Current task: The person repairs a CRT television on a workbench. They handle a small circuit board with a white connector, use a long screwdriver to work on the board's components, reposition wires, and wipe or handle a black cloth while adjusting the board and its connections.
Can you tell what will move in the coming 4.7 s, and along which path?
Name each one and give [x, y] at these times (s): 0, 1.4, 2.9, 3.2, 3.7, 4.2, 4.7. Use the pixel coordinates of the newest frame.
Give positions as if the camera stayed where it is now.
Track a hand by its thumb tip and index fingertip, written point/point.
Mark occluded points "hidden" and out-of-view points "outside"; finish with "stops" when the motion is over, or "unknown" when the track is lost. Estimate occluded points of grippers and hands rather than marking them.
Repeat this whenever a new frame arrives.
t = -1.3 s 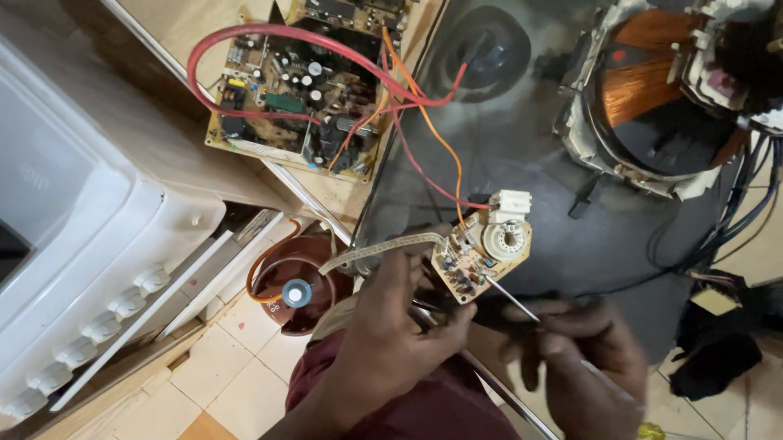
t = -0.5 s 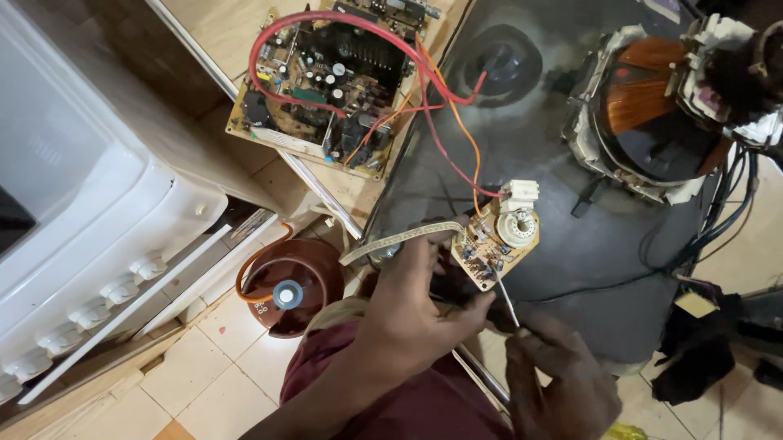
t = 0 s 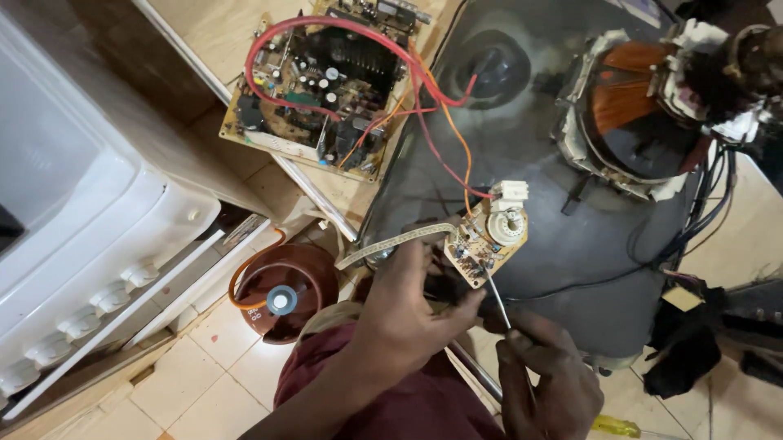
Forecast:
long metal screwdriver shaft: [515, 342] [545, 343] [558, 358] [560, 357] [565, 349] [533, 361] [536, 356]
left hand: [479, 303]/[450, 252] [475, 306]/[456, 241] [483, 301]/[463, 235] [485, 303]/[462, 241] [479, 304]/[461, 230] [476, 300]/[464, 235] [480, 303]/[462, 240]
right hand: [502, 345]/[516, 354] [517, 334]/[531, 328] [537, 356]/[550, 356] [542, 352]/[555, 351] [556, 341]/[559, 344] [509, 361]/[518, 355] [511, 349]/[524, 347]

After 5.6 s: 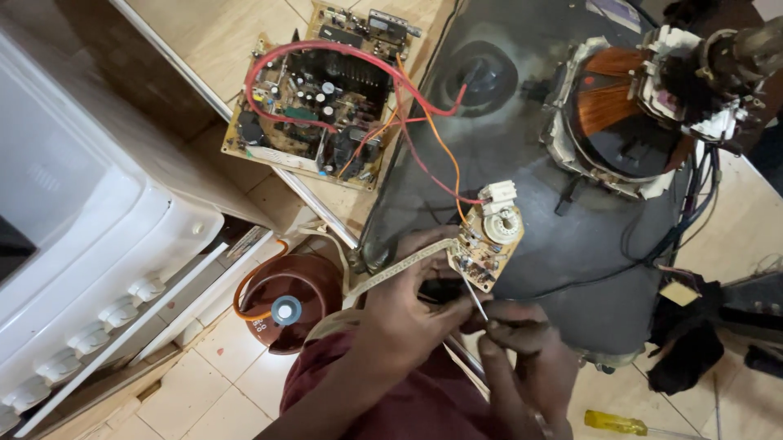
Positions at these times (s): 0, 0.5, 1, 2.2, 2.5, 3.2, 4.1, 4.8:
long metal screwdriver shaft: [504, 348] [515, 350] [516, 352] [512, 351] [526, 350] [530, 346] [495, 352] [575, 342]
left hand: [481, 302]/[458, 232] [485, 304]/[460, 233] [483, 302]/[463, 232] [475, 303]/[448, 247] [469, 307]/[444, 255] [473, 307]/[453, 237] [470, 310]/[455, 233] [480, 296]/[454, 224]
right hand: [485, 343]/[498, 336] [499, 352]/[512, 348] [498, 348]/[508, 344] [495, 345]/[501, 336] [507, 349]/[510, 345] [502, 338]/[508, 339] [465, 330]/[473, 322] [563, 344]/[573, 328]

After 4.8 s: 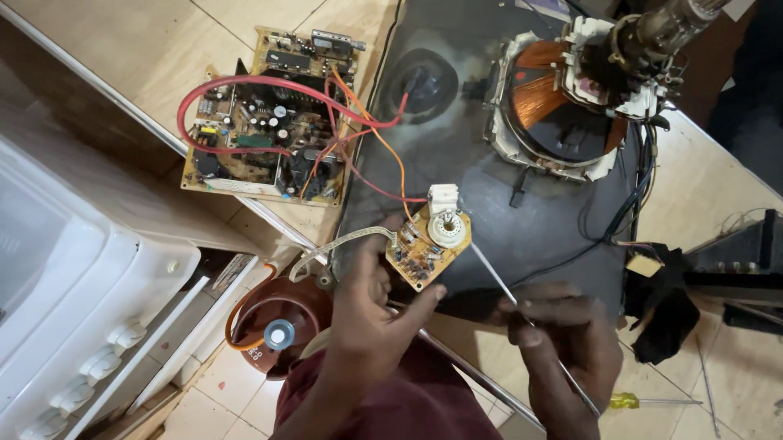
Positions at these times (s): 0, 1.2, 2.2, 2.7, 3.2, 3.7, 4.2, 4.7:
small circuit board with white socket: [429, 243] [418, 242] [413, 243] [397, 255] [395, 260] [385, 255] [393, 260] [389, 263]
long metal screwdriver shaft: [535, 329] [543, 305] [572, 316] [528, 328] [511, 343] [548, 327] [536, 308] [508, 285]
left hand: [438, 297]/[405, 230] [405, 288]/[393, 234] [396, 282]/[392, 233] [428, 305]/[384, 222] [419, 295]/[385, 229] [390, 298]/[363, 215] [402, 300]/[389, 241] [402, 302]/[391, 226]
right hand: [523, 332]/[532, 315] [522, 309]/[522, 293] [521, 298]/[533, 287] [491, 326]/[501, 317] [475, 332]/[487, 335] [515, 326]/[530, 317] [515, 316]/[523, 303] [517, 292]/[509, 283]

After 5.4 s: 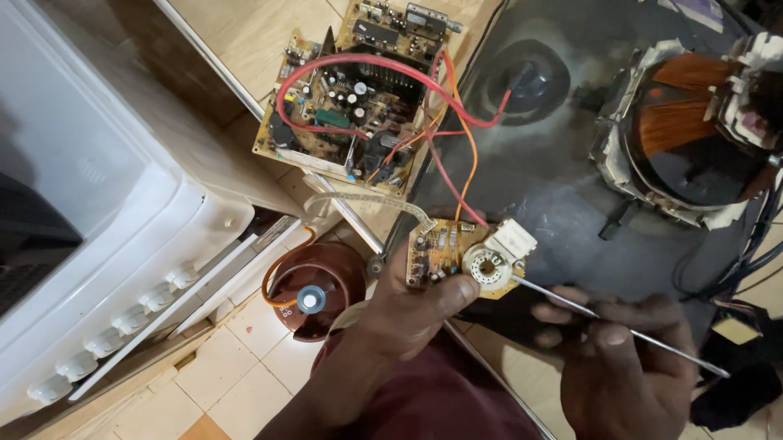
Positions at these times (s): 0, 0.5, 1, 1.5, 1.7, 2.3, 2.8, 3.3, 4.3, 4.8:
small circuit board with white socket: [465, 258] [470, 259] [464, 254] [468, 258] [469, 261] [476, 263] [467, 251] [469, 253] [474, 265] [476, 274]
long metal screwdriver shaft: [619, 325] [651, 340] [608, 368] [591, 365] [586, 369] [561, 335] [618, 353] [599, 331] [601, 329] hidden
left hand: [470, 293]/[475, 226] [478, 294]/[469, 225] [469, 286]/[459, 217] [476, 296]/[477, 239] [478, 297]/[476, 229] [482, 298]/[471, 222] [474, 284]/[468, 218] [474, 288]/[474, 236] [481, 300]/[475, 226] [482, 302]/[486, 237]
right hand: [611, 331]/[619, 322] [647, 340]/[605, 319] [603, 374]/[582, 361] [540, 327]/[552, 331] [533, 325]/[551, 328] [564, 336]/[540, 333] [597, 377]/[601, 336] [592, 382]/[592, 320] [598, 393]/[597, 337] [541, 288]/[561, 225]

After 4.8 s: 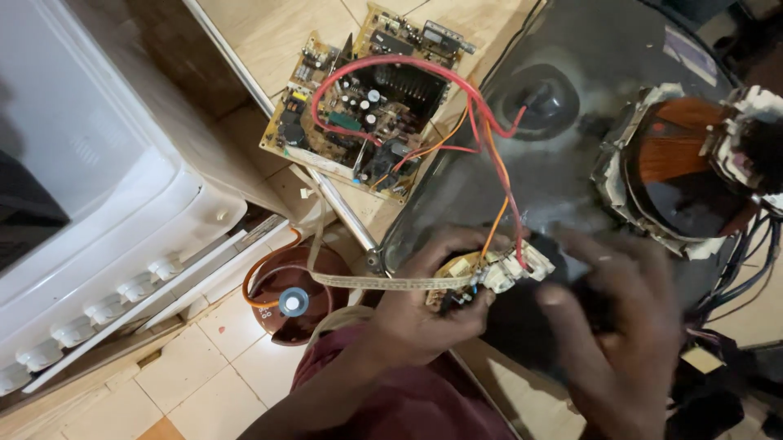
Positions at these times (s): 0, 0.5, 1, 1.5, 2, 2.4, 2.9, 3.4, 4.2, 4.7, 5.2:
small circuit board with white socket: [483, 276] [491, 273] [543, 282] [511, 290] [495, 306] [490, 313] [478, 327] [477, 331] [478, 322] [479, 317] [498, 326]
long metal screwdriver shaft: hidden hidden hidden [768, 383] [709, 370] [705, 356] [695, 379] [711, 411] outside [566, 411] [598, 392]
left hand: [485, 304]/[497, 242] [487, 309]/[493, 247] [493, 405]/[454, 362] [518, 320]/[542, 243] [511, 331]/[542, 250] [494, 342]/[545, 264] [473, 351]/[543, 300] [505, 392]/[536, 310] [510, 378]/[535, 290] [527, 371]/[526, 288] [525, 356]/[506, 316]
right hand: [542, 295]/[564, 238] [538, 302]/[556, 253] [582, 299]/[594, 257] outside/[649, 282] [729, 359]/[661, 339] [741, 356]/[683, 338] [665, 362]/[627, 359] [611, 378]/[596, 369] [596, 422]/[582, 380] [507, 386]/[541, 373] [573, 371]/[568, 353]

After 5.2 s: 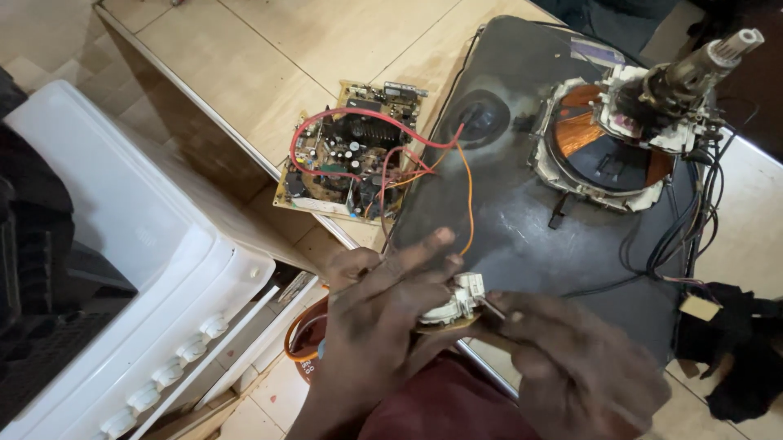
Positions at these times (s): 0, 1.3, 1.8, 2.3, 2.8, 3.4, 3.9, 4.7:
small circuit board with white socket: [445, 308] [427, 316] [396, 304] [400, 319] [396, 310] [394, 300] [401, 310] [403, 304]
long metal screwdriver shaft: [538, 345] [511, 317] [494, 331] [553, 270] [542, 250] [550, 280] [556, 260] [563, 306]
left hand: [477, 330]/[445, 297] [429, 314]/[445, 323] [418, 325]/[428, 313] [431, 334]/[414, 301] [425, 326]/[423, 310] [426, 323]/[421, 290] [429, 337]/[425, 300] [425, 333]/[432, 286]
right hand: [511, 331]/[512, 320] [471, 333]/[450, 293] [448, 340]/[442, 297] [520, 287]/[505, 278] [497, 272]/[499, 273] [490, 283]/[495, 281] [504, 285]/[476, 293] [505, 307]/[493, 302]

